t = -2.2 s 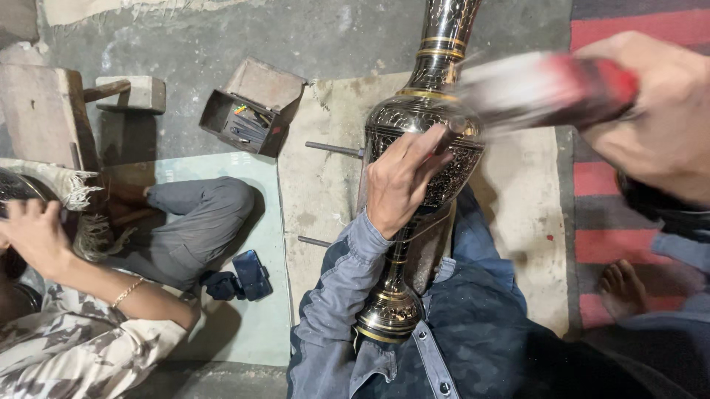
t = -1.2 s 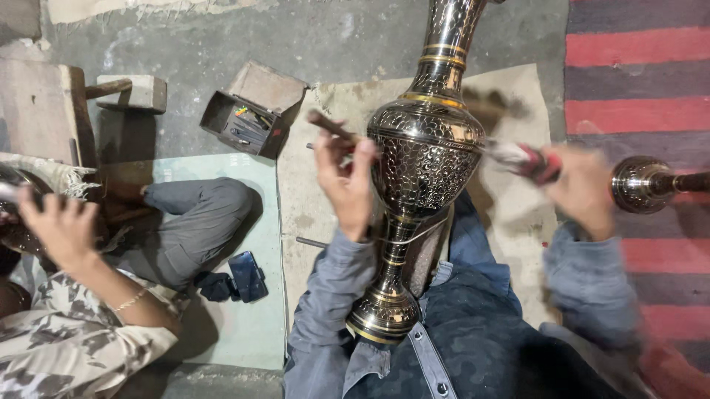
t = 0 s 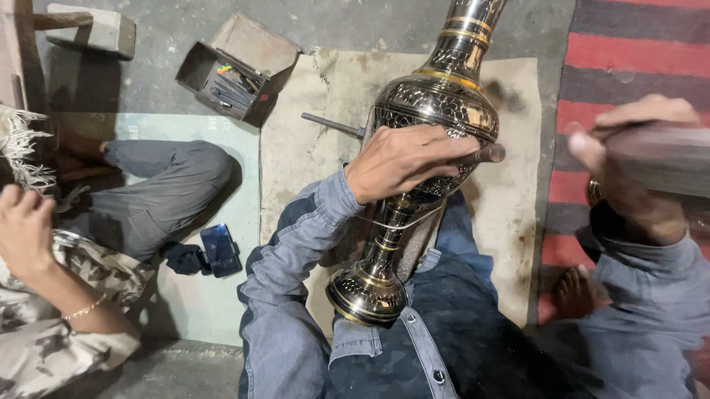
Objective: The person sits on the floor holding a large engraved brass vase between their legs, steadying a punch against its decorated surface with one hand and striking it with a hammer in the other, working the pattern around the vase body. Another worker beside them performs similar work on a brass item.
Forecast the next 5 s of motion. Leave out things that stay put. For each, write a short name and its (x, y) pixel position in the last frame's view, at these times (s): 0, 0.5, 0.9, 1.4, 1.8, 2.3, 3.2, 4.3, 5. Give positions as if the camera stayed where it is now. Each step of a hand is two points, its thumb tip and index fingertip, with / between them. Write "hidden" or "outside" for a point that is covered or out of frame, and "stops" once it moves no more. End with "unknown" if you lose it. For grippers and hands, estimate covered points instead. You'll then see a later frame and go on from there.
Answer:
large engraved black and brass vase: (435, 122) (436, 119) (436, 118) (436, 117) (437, 116) (438, 137) (436, 118) (435, 115) (432, 113)
red and white taped hammer stick: (660, 155) (662, 148) (566, 151) (667, 155) (662, 158) (517, 193) (585, 90) (649, 90) (646, 91)
metal engraving punch: (479, 155) (482, 157) (460, 159) (487, 160) (489, 160) (383, 88) (477, 120) (485, 126) (488, 121)
left hand: (453, 172)/(475, 138) (453, 173)/(473, 146) (453, 173)/(477, 146) (455, 173)/(483, 145) (460, 171)/(490, 142) (409, 110)/(397, 72) (462, 161)/(474, 121) (464, 158)/(476, 116) (466, 157)/(481, 113)
right hand: (572, 143)/(600, 123) (571, 134)/(597, 113) (592, 139)/(605, 130) (568, 138)/(600, 116) (575, 132)/(606, 116) (511, 193)/(516, 181) (600, 100)/(627, 83) (571, 95)/(595, 73) (591, 94)/(619, 84)

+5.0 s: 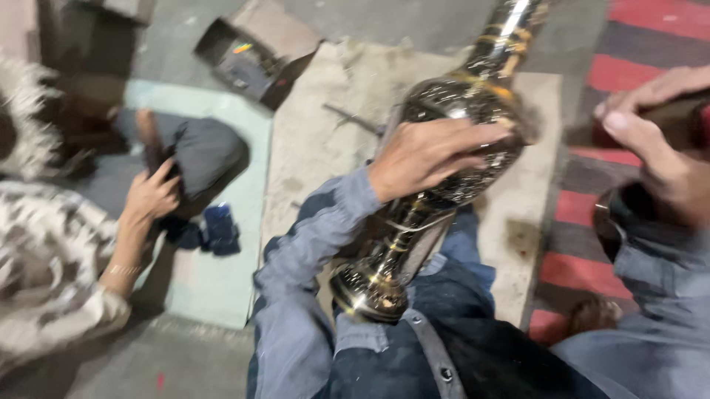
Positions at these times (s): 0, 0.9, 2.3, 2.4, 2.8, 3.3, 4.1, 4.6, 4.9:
large engraved black and brass vase: (455, 120) (459, 122) (460, 118) (459, 129) (460, 140) (459, 138) (452, 133) (453, 132) (448, 142)
red and white taped hammer stick: (671, 124) (682, 130) (709, 127) (590, 127) (497, 220) (703, 122) (571, 132) (564, 166) (509, 208)
metal engraving punch: (510, 135) (515, 143) (514, 136) (492, 126) (426, 135) (457, 126) (454, 145) (451, 156) (370, 100)
left hand: (483, 168)/(505, 126) (482, 169)/(507, 127) (478, 165)/(500, 126) (466, 149)/(473, 113) (442, 149)/(436, 103) (458, 150)/(463, 110) (458, 163)/(471, 133) (447, 158)/(471, 143) (392, 119)/(382, 86)
right hand: (615, 120)/(644, 113) (622, 125)/(637, 128) (649, 137)/(662, 131) (626, 173)/(635, 160) (478, 233)/(486, 229) (601, 125)/(651, 94) (589, 129)/(599, 108) (613, 156)/(620, 156) (480, 212)/(493, 204)

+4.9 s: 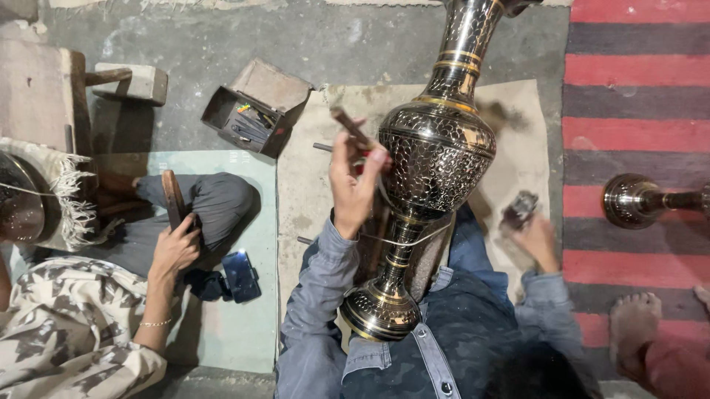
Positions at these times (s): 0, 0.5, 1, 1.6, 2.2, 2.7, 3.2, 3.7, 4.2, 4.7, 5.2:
large engraved black and brass vase: (435, 158) (432, 160) (438, 169) (434, 176) (436, 182) (438, 191) (438, 191) (423, 127) (427, 185) (439, 185) (428, 151)
red and white taped hammer stick: (519, 213) (543, 135) (460, 118) (467, 135) (428, 140) (469, 125) (475, 131) (477, 143) (496, 127) (475, 133) (495, 173)
metal engraving punch: (356, 133) (403, 182) (397, 178) (394, 194) (391, 199) (391, 200) (396, 201) (395, 204) (401, 198) (403, 198) (414, 192)
left hand: (380, 147)/(365, 119) (423, 181)/(407, 164) (419, 184)/(405, 169) (411, 194)/(396, 173) (412, 188)/(397, 175) (412, 184)/(407, 173) (417, 185)/(405, 169) (416, 187)/(412, 170) (421, 187)/(409, 171) (421, 191)/(413, 175) (415, 202)/(411, 184)
right hand: (490, 221)/(502, 211) (549, 155)/(562, 134) (521, 123)/(509, 89) (548, 124)/(539, 97) (500, 120)/(495, 102) (508, 114)/(503, 91) (516, 100)/(518, 92) (498, 124)/(498, 104) (513, 120)/(511, 92) (533, 135)/(526, 99) (563, 180)/(556, 136)

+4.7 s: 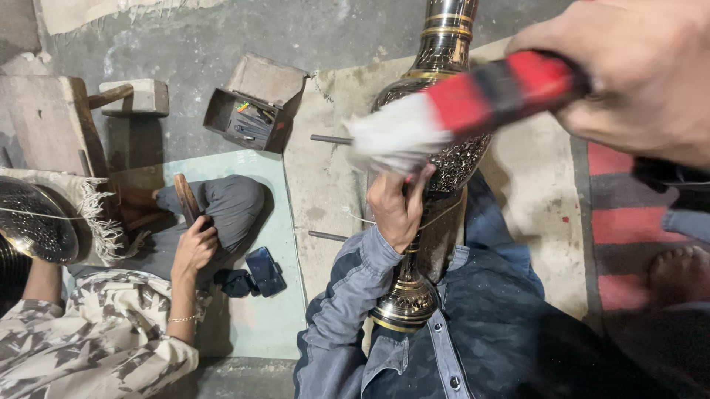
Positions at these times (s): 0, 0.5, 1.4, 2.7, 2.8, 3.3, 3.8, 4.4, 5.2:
large engraved black and brass vase: (446, 161) (432, 125) (431, 129) (439, 123) stops
red and white taped hammer stick: (475, 102) (503, 142) (552, 106) (644, 124) (649, 100) (567, 127) (562, 133) (530, 201) (589, 141)
metal engraving punch: (409, 180) (420, 171) (441, 154) (442, 142) (457, 148) (451, 157) (444, 162) (431, 146) (485, 162)
left hand: (428, 169)/(416, 155) (424, 180)/(417, 163) (446, 167)/(440, 139) (452, 166)/(453, 132) (452, 166)/(453, 136) (449, 169)/(457, 143) (450, 168)/(457, 146) (443, 168)/(434, 131) (462, 178)/(483, 150)
right hand: (540, 95)/(528, 56) (580, 140)/(567, 93) (584, 124)/(594, 113) (573, 120)/(588, 91) (555, 126)/(568, 100) (583, 118)/(577, 77) (602, 123)/(593, 89) (512, 215)/(525, 214) (555, 136)/(599, 102)

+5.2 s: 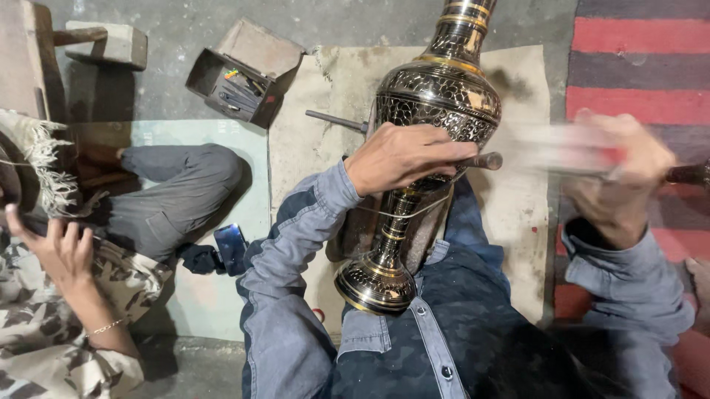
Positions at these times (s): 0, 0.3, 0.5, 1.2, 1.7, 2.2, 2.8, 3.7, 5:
red and white taped hammer stick: (577, 152) (632, 164) (632, 157) (669, 170) (580, 182) (506, 195) (543, 115) (530, 142) (664, 134)
metal engraving punch: (475, 162) (481, 162) (483, 161) (484, 166) (467, 165) (415, 132) (435, 154) (422, 156) (474, 149)
left hand: (451, 175)/(475, 149) (455, 174)/(479, 148) (454, 173)/(481, 148) (452, 172)/(481, 151) (429, 156)/(463, 148) (422, 159)/(418, 124) (440, 167)/(443, 142) (439, 165)/(447, 147) (454, 163)/(469, 135)
right hand: (546, 144)/(591, 116) (576, 149)/(607, 134) (582, 143)/(610, 132) (606, 153)/(627, 147) (582, 161)/(594, 163) (493, 206)/(500, 202) (582, 123)/(573, 86) (564, 132)/(578, 106) (573, 130)/(591, 110)

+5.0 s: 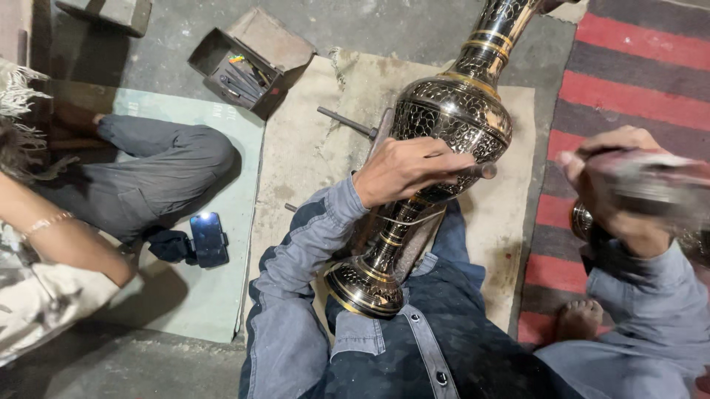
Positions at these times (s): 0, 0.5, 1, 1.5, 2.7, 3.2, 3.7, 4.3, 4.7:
red and white taped hammer stick: (643, 180) (566, 166) (570, 159) (574, 153) (621, 162) (668, 173) (667, 172) (643, 189) (525, 212)
metal engraving punch: (473, 171) (468, 173) (470, 169) (474, 167) (487, 169) (486, 171) (488, 172) (489, 172) (373, 97)
left hand: (452, 181)/(470, 157) (455, 181)/(474, 157) (454, 184)/(477, 158) (457, 183)/(479, 159) (460, 181)/(484, 156) (460, 181)/(482, 158) (460, 182)/(483, 159) (457, 180)/(483, 157) (395, 119)/(388, 93)
right hand: (565, 166)/(584, 149) (577, 159)/(601, 143) (581, 164)/(607, 147) (594, 156)/(613, 133) (615, 151)/(631, 138) (600, 150)/(623, 139) (605, 154)/(626, 143) (602, 144)/(629, 132) (505, 212)/(518, 192)

